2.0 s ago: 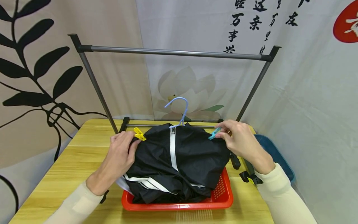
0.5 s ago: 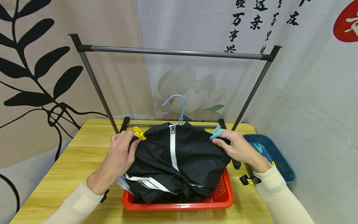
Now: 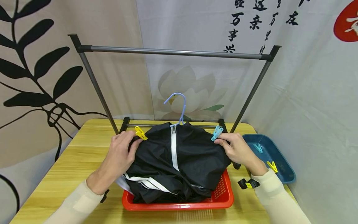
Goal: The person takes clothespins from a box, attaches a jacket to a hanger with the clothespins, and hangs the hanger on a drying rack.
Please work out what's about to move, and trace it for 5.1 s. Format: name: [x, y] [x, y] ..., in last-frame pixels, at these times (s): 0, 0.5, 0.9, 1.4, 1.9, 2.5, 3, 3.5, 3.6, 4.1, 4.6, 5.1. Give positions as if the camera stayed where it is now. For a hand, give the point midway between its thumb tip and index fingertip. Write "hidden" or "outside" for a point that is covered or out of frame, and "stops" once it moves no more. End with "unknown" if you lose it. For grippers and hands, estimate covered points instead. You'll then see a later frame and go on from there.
red plastic basket: [178, 185] [178, 185] [178, 185] [178, 185] [177, 185] [166, 179] [151, 175] stops
lavender jacket on pink hanger: [123, 184] [123, 184] [123, 184] [123, 184] [122, 175] [114, 172] [104, 171] [101, 167] stops
light blue clothespin: [217, 133] [221, 132] [224, 132] [226, 133] [227, 133] [229, 132] [230, 132] [230, 131] [230, 130] [230, 131] [230, 132] [227, 135]
left hand: [136, 141] [123, 136] [116, 145] [124, 153] [125, 154] [117, 155] [103, 154] [101, 149] [103, 147] [147, 169] [161, 182] [160, 180]
right hand: [212, 143] [216, 143] [218, 142] [221, 143] [222, 142] [223, 140] [224, 139] [223, 138] [223, 138] [224, 138] [222, 140] [220, 142]

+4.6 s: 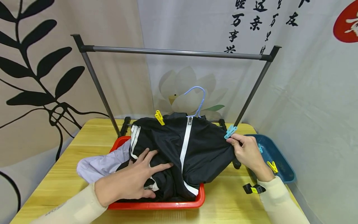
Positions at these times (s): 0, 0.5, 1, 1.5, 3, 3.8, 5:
black jacket on blue hanger: [180, 154] [181, 157] [181, 156] [183, 154] [191, 140] [196, 146] [216, 132]
light blue clothespin: [230, 131] [228, 134] [226, 134] [228, 134] [239, 130] [236, 132] [256, 121]
left hand: [162, 180] [162, 179] [160, 173] [159, 170] [156, 145] [170, 146] [196, 127]
right hand: [223, 139] [221, 141] [220, 142] [222, 142] [231, 137] [229, 140] [249, 129]

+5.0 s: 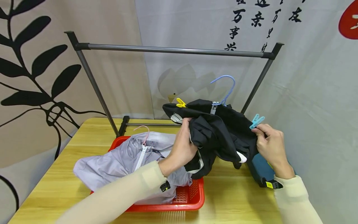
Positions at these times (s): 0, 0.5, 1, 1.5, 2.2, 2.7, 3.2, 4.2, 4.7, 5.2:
black jacket on blue hanger: [216, 132] [220, 128] [221, 123] [220, 128] [223, 127] [220, 129] [219, 130] stops
light blue clothespin: [257, 121] [262, 118] [263, 116] [262, 117] [267, 118] [263, 119] [262, 120] [261, 122] stops
left hand: [196, 127] [203, 127] [201, 120] [189, 125] [188, 118] [169, 121] [159, 116] [106, 96] [98, 93] [102, 97]
right hand: [250, 129] [255, 126] [255, 124] [254, 125] [258, 125] [255, 127] [254, 128] [253, 129] stops

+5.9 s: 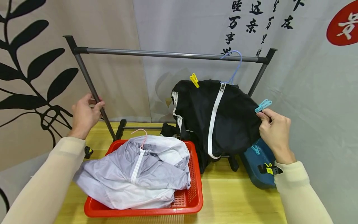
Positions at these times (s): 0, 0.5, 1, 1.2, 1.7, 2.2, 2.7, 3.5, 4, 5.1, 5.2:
black jacket on blue hanger: [214, 119] [217, 110] [215, 118] stops
light blue clothespin: [263, 106] [266, 94] [260, 103] [259, 105] [257, 107] stops
left hand: [100, 101] [99, 102] [100, 101] [100, 101] [99, 101] [99, 101] [99, 101] [93, 103] [116, 143] [122, 156] [122, 154]
right hand: [255, 113] [258, 102] [252, 110] [251, 112] [248, 114] [252, 114] [252, 120] [231, 133] [216, 140] [191, 148] [189, 149]

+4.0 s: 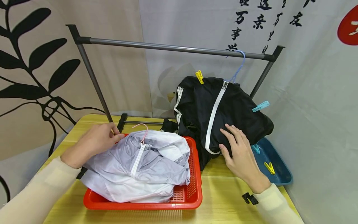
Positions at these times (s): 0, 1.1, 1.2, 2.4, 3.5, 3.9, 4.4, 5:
lavender jacket on pink hanger: [138, 166] [140, 166] [140, 166] [144, 158] [156, 149] [156, 150] [158, 152] [158, 153]
left hand: [117, 137] [122, 150] [123, 148] [125, 128] [117, 123] [113, 122] [125, 128] [124, 130]
right hand: [218, 137] [192, 144] [190, 146] [185, 150] [213, 140] [214, 139] [215, 142] [217, 140]

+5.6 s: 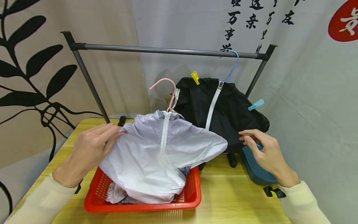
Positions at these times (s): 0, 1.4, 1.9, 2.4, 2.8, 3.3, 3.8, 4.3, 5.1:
light blue clothespin: [259, 147] [259, 147] [255, 146] [254, 148] [254, 151] [256, 152] [259, 149] [257, 151] [246, 158]
right hand: [238, 136] [255, 144] [252, 142] [252, 148] [252, 151] [252, 149] [256, 143] [254, 147] [240, 154]

